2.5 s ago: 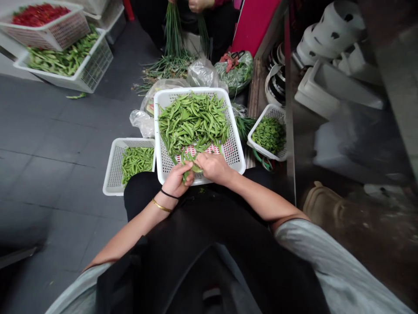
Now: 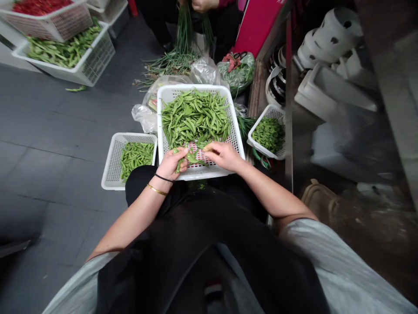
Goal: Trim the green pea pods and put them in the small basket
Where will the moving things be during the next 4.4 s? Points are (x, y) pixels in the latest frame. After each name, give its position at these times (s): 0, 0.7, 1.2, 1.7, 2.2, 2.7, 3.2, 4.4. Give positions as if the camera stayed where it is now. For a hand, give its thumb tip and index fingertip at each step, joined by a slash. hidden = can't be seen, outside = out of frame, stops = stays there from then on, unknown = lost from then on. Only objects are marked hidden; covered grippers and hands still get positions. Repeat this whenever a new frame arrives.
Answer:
handful of green pea pods: (178, 162) (179, 164) (183, 168) (189, 167) (165, 158) (179, 157) (180, 174) (127, 147)
left hand: (192, 150)/(189, 154) (192, 152)/(189, 155) (196, 163)/(196, 165) (204, 172)/(200, 171) (170, 145)/(169, 145) (194, 156)/(187, 155) (195, 171)/(195, 172) (136, 152)/(130, 147)
right hand: (204, 152)/(204, 155) (203, 158)/(202, 160) (216, 143)/(215, 147) (198, 163)/(204, 168) (209, 167)/(210, 162) (193, 160)/(196, 163) (209, 152)/(209, 160) (210, 153)/(213, 152)

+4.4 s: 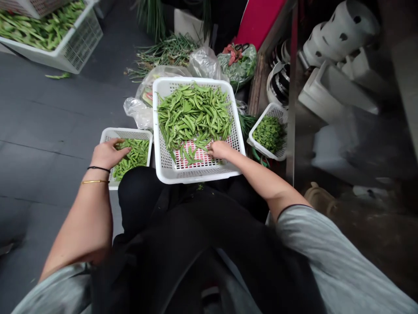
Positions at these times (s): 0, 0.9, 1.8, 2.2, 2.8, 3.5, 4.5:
handful of green pea pods: hidden hidden hidden hidden hidden (189, 190) (171, 174)
green pea pod: hidden (195, 202) (203, 181) (191, 173) (170, 165) hidden hidden
left hand: (131, 152)/(124, 146) (209, 189)/(206, 195) (205, 187)/(203, 190) (191, 162)/(193, 171) (177, 163)/(174, 168) (202, 194)/(197, 197) (187, 171)/(185, 173)
right hand: (210, 154)/(213, 152) (205, 187)/(210, 189) (206, 175)/(211, 183) (197, 172)/(202, 176) (205, 145)/(211, 145) (201, 183)/(200, 181) (221, 167)/(222, 168)

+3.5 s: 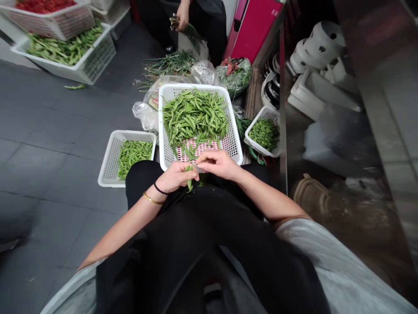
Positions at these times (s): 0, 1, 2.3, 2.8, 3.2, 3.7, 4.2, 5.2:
handful of green pea pods: (188, 172) (173, 158) (168, 156) (184, 169) (186, 176) (189, 174) (185, 173) (173, 160)
green pea pod: hidden hidden hidden (190, 177) (192, 175) (196, 165) (193, 164) (189, 162)
left hand: (199, 174)/(196, 180) (186, 155)/(186, 159) (182, 153)/(178, 161) (197, 168)/(194, 174) (198, 169)/(194, 176) (194, 171)/(196, 171) (189, 168)/(193, 165) (187, 157)/(184, 164)
right hand: (199, 165)/(198, 165) (216, 152)/(218, 154) (194, 151)/(199, 155) (200, 166)/(203, 170) (200, 168)/(208, 174) (203, 164)/(201, 166) (207, 161)/(206, 162) (194, 169)/(198, 170)

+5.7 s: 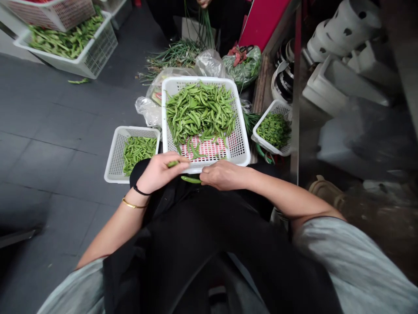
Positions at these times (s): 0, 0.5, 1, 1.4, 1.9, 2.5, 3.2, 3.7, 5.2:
handful of green pea pods: (172, 163) (188, 180) (189, 197) (164, 172) (165, 155) (183, 167) (167, 162) (191, 175) (186, 173)
green pea pod: hidden hidden hidden hidden (199, 151) (198, 180) (190, 164) (198, 182) (196, 184)
left hand: (191, 170)/(190, 167) (193, 171)/(196, 181) (203, 208)/(198, 207) (173, 162)/(177, 166) (183, 155)/(181, 160) (202, 171)/(198, 170) (187, 160)/(178, 163) (207, 180)/(200, 179) (200, 180)/(203, 178)
right hand: (202, 181)/(207, 180) (194, 165)/(198, 170) (205, 205)/(211, 206) (217, 154)/(217, 159) (207, 155)/(207, 155) (204, 176)/(209, 176) (219, 159)/(219, 158) (202, 172)/(207, 179) (225, 157)/(228, 158)

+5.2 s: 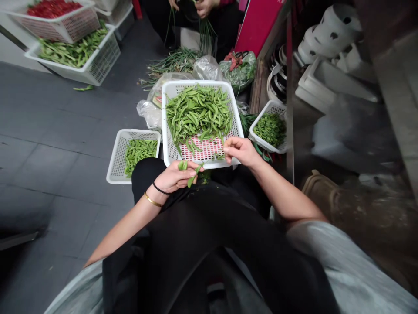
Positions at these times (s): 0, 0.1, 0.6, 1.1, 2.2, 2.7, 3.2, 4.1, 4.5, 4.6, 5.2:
handful of green pea pods: (184, 167) (182, 165) (179, 166) (168, 154) (184, 168) (179, 165) (185, 170) (160, 157) (174, 162) (176, 160) (184, 170)
left hand: (197, 173)/(200, 172) (196, 173)/(200, 171) (193, 165)/(191, 166) (180, 152)/(175, 155) (198, 168)/(191, 168) (195, 161)/(188, 166) (195, 169)/(199, 166) (164, 144)/(164, 150) (180, 152)/(179, 154) (183, 151)/(181, 152) (198, 167)/(197, 168)
right hand: (221, 150)/(224, 153) (218, 154)/(221, 151) (202, 161)/(202, 169) (200, 150)/(202, 148) (206, 176)/(207, 179) (206, 174)/(207, 176) (227, 149)/(225, 154) (210, 157)/(209, 155) (217, 147)/(222, 144) (216, 148)/(221, 147) (203, 160)/(204, 163)

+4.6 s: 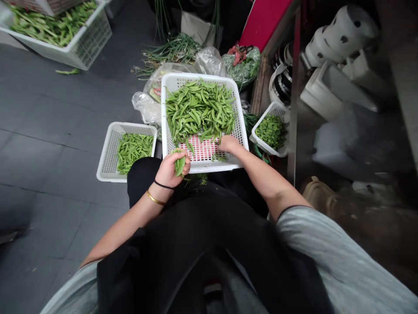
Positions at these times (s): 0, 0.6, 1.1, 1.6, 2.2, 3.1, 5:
handful of green pea pods: (179, 164) (189, 177) (174, 165) (194, 170) (168, 149) (179, 156) (197, 176)
green pea pod: hidden (202, 187) (194, 162) hidden hidden hidden hidden
left hand: (188, 155)/(185, 155) (205, 175)/(203, 175) (191, 157)/(182, 155) (208, 175)/(200, 174) (166, 128)/(169, 138) (194, 154)/(188, 155) (210, 183)/(202, 176)
right hand: (218, 149)/(223, 148) (211, 167)/(211, 169) (228, 156)/(228, 155) (202, 168)/(209, 170) (193, 168)/(192, 175) (200, 154)/(202, 151) (202, 172)/(207, 174)

